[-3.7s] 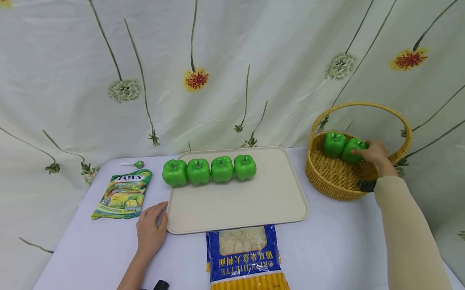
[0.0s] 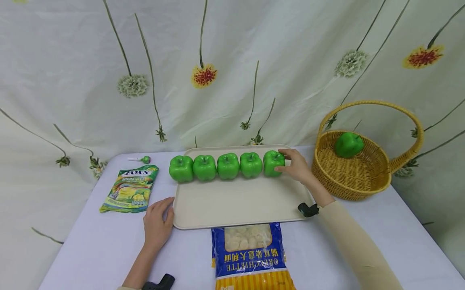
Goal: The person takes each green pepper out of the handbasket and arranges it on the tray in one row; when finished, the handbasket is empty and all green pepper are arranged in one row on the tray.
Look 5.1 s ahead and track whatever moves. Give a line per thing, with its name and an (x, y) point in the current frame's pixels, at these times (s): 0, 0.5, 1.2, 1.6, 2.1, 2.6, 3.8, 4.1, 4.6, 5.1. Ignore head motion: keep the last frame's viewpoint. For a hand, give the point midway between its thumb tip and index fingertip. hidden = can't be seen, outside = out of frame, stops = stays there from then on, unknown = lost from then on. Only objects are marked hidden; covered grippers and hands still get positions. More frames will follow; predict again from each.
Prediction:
right hand: (268, 158) (266, 159) (266, 159) (271, 161) (315, 153) (360, 117) (353, 131) (347, 136) (344, 140) (344, 133)

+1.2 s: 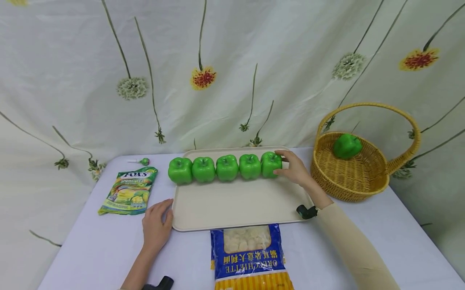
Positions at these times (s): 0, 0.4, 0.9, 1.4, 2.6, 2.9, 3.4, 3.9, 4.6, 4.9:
green bell pepper: (347, 147) (347, 147) (347, 147) (347, 147) (347, 147) (347, 144) (348, 145) (348, 138) (361, 142) (366, 146)
right hand: (265, 161) (269, 162) (314, 155) (358, 118) (351, 132) (345, 137) (342, 141) (343, 135) (357, 138) (360, 144)

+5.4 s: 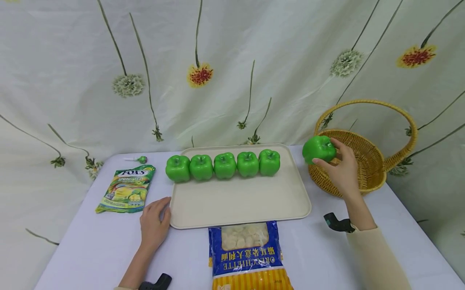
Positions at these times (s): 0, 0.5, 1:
green bell pepper: (319, 150) (294, 158) (291, 161)
right hand: (314, 149) (287, 157) (284, 160)

